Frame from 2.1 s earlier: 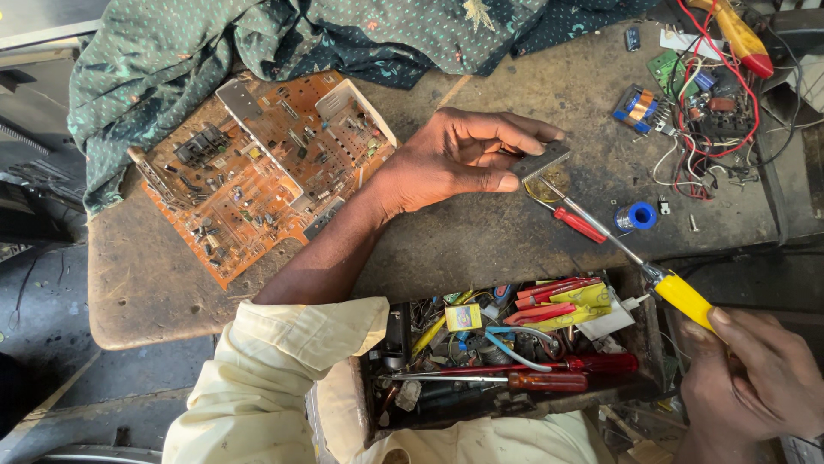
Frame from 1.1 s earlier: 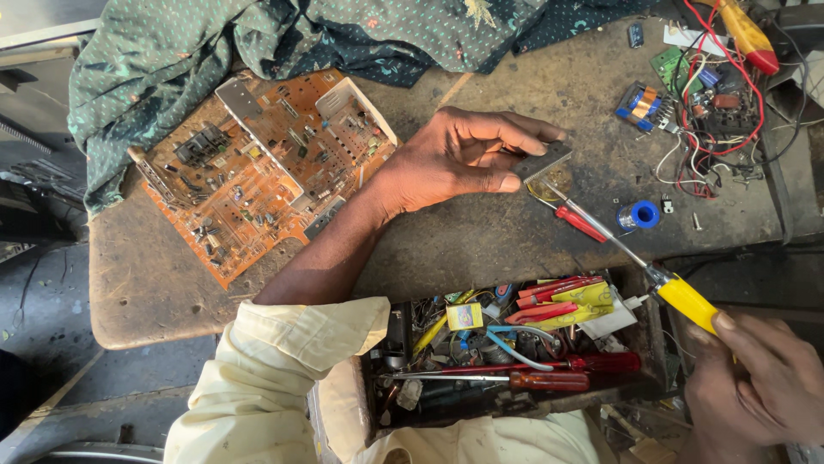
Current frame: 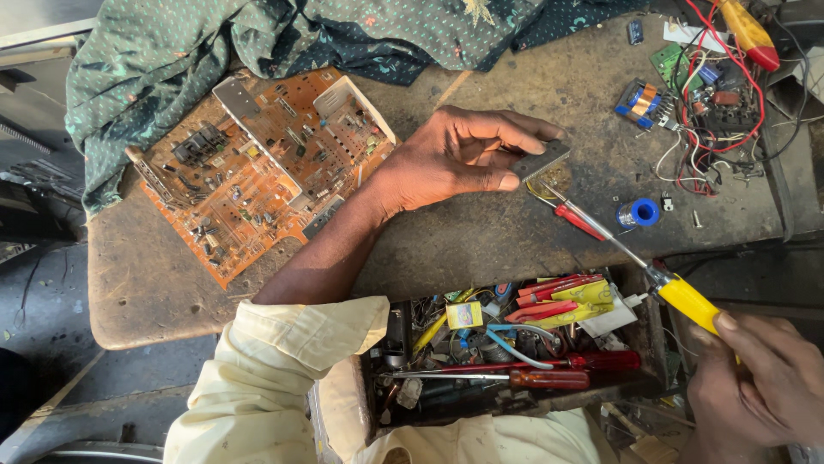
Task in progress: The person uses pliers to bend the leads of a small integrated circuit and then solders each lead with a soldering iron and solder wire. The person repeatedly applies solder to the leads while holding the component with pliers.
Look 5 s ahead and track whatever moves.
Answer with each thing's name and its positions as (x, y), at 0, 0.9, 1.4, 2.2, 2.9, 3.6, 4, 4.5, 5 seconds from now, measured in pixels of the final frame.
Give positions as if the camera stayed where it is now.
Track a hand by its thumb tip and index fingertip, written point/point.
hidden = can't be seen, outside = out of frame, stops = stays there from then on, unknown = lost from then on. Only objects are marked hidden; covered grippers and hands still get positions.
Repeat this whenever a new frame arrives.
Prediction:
right hand: (707, 322)/(725, 314) (702, 321)/(721, 313) (699, 323)/(721, 311) (696, 324)/(716, 315) (699, 320)/(724, 311) (686, 331)/(707, 312) (698, 324)/(723, 317) (706, 348)/(710, 313) (700, 332)/(723, 314)

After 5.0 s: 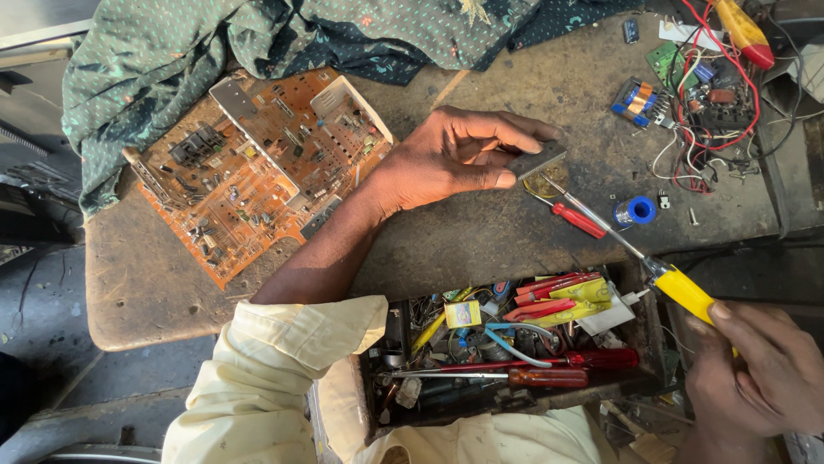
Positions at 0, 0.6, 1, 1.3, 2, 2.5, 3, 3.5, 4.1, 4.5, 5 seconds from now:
right hand: (695, 329)/(718, 310) (705, 317)/(722, 310) (692, 316)/(716, 304) (690, 319)/(714, 308) (698, 314)/(718, 308) (694, 315)/(717, 292) (692, 316)/(715, 305) (703, 312)/(724, 304) (698, 315)/(722, 299) (696, 318)/(713, 310) (709, 317)/(732, 300)

